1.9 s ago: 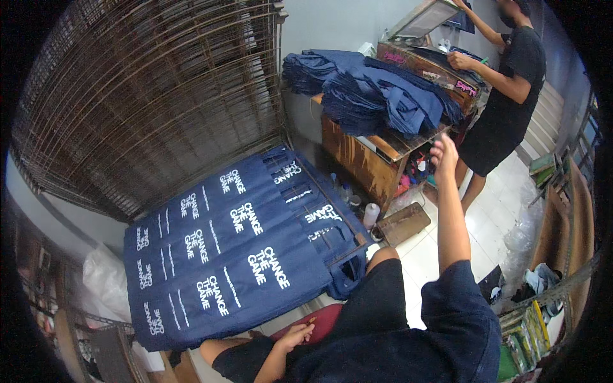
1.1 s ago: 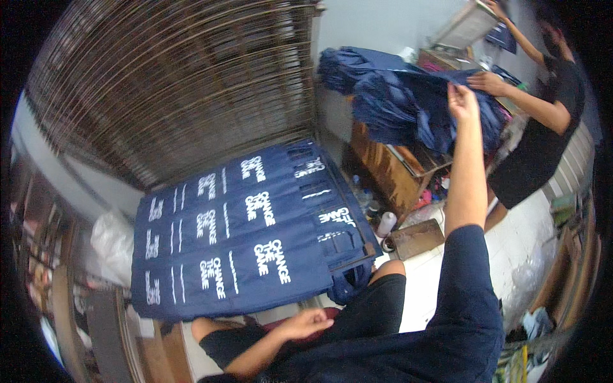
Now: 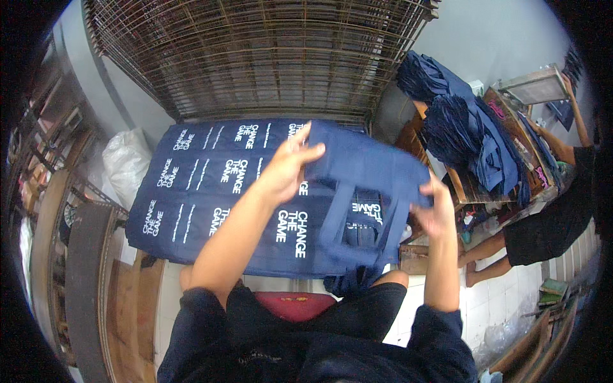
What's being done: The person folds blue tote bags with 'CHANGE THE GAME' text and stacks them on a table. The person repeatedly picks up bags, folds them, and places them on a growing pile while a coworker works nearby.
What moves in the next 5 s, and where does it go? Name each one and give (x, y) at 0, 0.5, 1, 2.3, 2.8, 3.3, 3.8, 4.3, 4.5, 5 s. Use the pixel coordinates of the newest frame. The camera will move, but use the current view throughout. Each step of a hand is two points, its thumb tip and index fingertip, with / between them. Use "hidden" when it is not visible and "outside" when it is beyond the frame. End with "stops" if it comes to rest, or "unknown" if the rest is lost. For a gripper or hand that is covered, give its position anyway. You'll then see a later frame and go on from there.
navy printed tote bag: (364, 161) (353, 134) (347, 152) (351, 149) stops
navy printed tote bag: hidden hidden hidden hidden hidden hidden hidden (493, 118) (504, 138) (490, 191)
left hand: (328, 148)/(326, 122) (260, 205)/(246, 187) (216, 313)/(204, 302) (220, 310)/(208, 301) (307, 316)/(295, 317) (302, 310)/(292, 314) (299, 308)/(288, 313) (298, 311)/(288, 313) (302, 311)/(291, 313) (454, 193)/(453, 170)
right hand: (426, 185)/(414, 164) (389, 176)/(390, 159) (380, 176)/(380, 163) (391, 195)/(396, 187) (403, 276)/(405, 273) (406, 270)/(412, 277) (485, 220)/(485, 224) (529, 159)/(500, 150) (522, 164)/(517, 155) (487, 221)/(481, 185)

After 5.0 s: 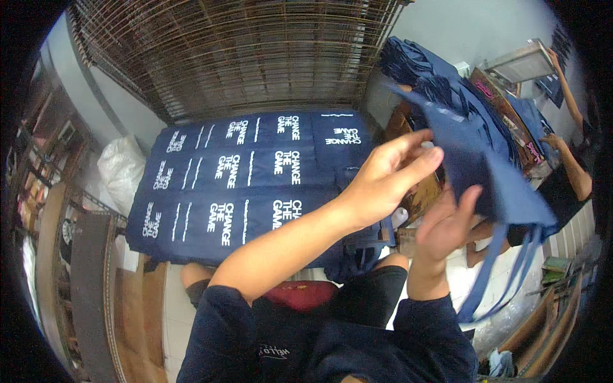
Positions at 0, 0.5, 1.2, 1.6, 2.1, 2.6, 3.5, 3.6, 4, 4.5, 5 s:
navy printed tote bag: (474, 158) (370, 127) (356, 197) (353, 199) (357, 196) stops
rusty wire drying shelf: hidden hidden hidden hidden hidden (244, 51) (251, 165) (258, 175) (265, 177) (261, 172) (261, 172)
left hand: (436, 160)/(435, 141) (378, 103)/(376, 83) (331, 227)/(322, 211) (327, 229)/(318, 213) (309, 252)/(301, 226) (245, 308)/(238, 295) (238, 321)/(230, 314) (237, 320)/(230, 313) (236, 318)/(228, 313) (249, 303)/(242, 299) (251, 300)/(242, 299)
right hand: (474, 188)/(465, 153) (403, 218)/(370, 202) (395, 233)/(397, 221) (392, 233)/(394, 223) (404, 229)/(411, 224) (373, 59)/(380, 39) (347, 201)/(354, 198) (338, 230)/(344, 227) (349, 237)/(353, 230) (517, 145)/(507, 145) (508, 122)/(505, 122)

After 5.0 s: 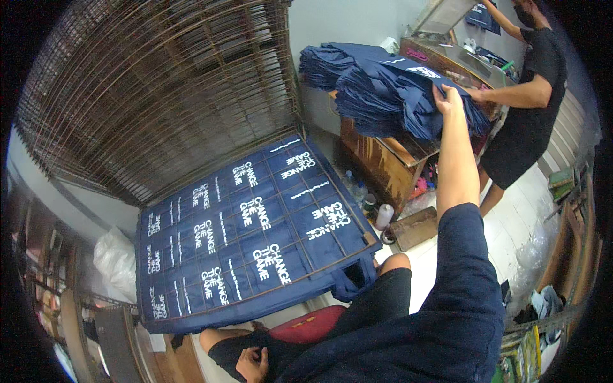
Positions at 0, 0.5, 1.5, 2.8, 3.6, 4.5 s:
navy printed tote bag: (421, 74) (341, 0) (201, 257) (152, 227) stops
left hand: (266, 350)/(259, 352) (238, 298)/(220, 283) (135, 231)/(142, 204) (211, 290)/(185, 292) (206, 290)/(185, 286) (223, 301)/(208, 292)
right hand: (444, 78)/(441, 79) outside (332, 222)/(329, 223) (172, 228)/(175, 215) (175, 224)/(179, 214) (327, 214)/(331, 195)

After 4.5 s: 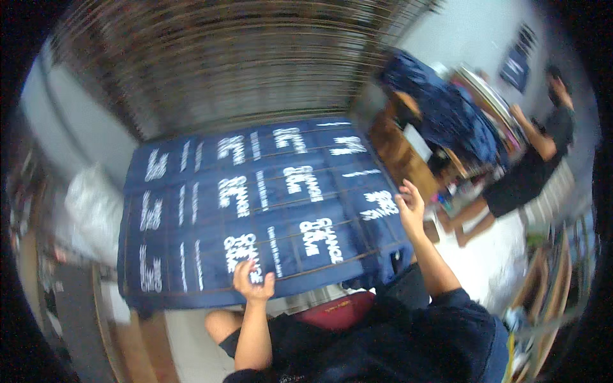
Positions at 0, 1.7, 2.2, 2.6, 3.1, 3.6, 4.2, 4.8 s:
navy printed tote bag: hidden (523, 98) (462, 183) (291, 202) (230, 149) stops
left hand: (273, 272)/(252, 260) (363, 307)/(356, 301) (389, 315)/(395, 280) (295, 266)/(295, 252) (197, 190)/(183, 178) (322, 266)/(314, 256) (311, 264)/(303, 252) (310, 266)/(301, 253)
right hand: (397, 197)/(404, 181) (526, 84)/(521, 77) (491, 99)/(453, 64) (403, 136)/(382, 116) (311, 152)/(312, 142) (277, 148)/(283, 137) (278, 148)/(283, 139) (297, 149)/(318, 140)

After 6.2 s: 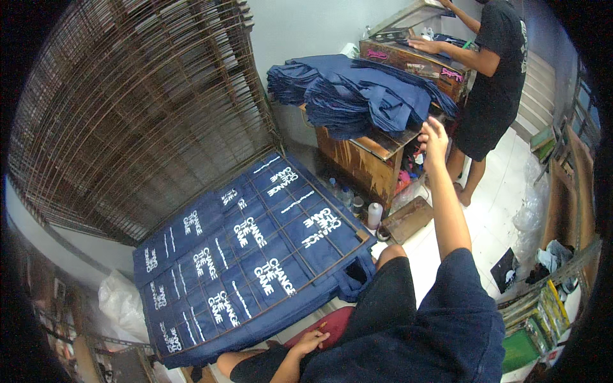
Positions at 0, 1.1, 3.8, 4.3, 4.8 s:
navy printed tote bag: hidden (351, 47) (231, 199) stops
left hand: (329, 334)/(323, 343) (351, 304)/(365, 297) unknown
right hand: (424, 123)/(427, 118) (406, 35)/(399, 22) (267, 185)/(279, 172) (271, 186)/(284, 165) (277, 190)/(278, 181)

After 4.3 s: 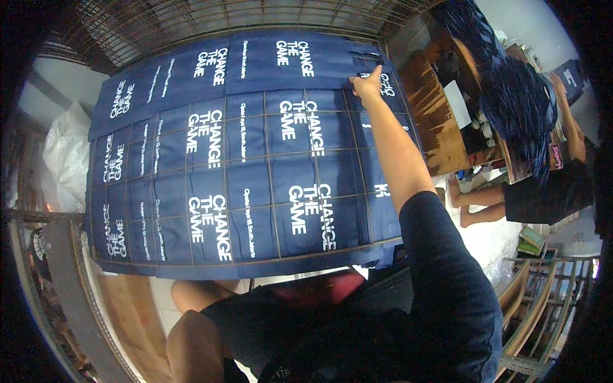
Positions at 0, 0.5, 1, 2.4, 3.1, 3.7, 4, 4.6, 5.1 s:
navy printed tote bag: (292, 59) (292, 60) (293, 59) (279, 61) stops
navy printed tote bag: hidden hidden hidden (534, 102) (587, 253) (441, 335) (266, 330) (72, 158) (84, 143)
right hand: (351, 78)/(380, 67) (353, 88)/(359, 79) (356, 84)/(355, 81) (553, 135)/(552, 133) unknown

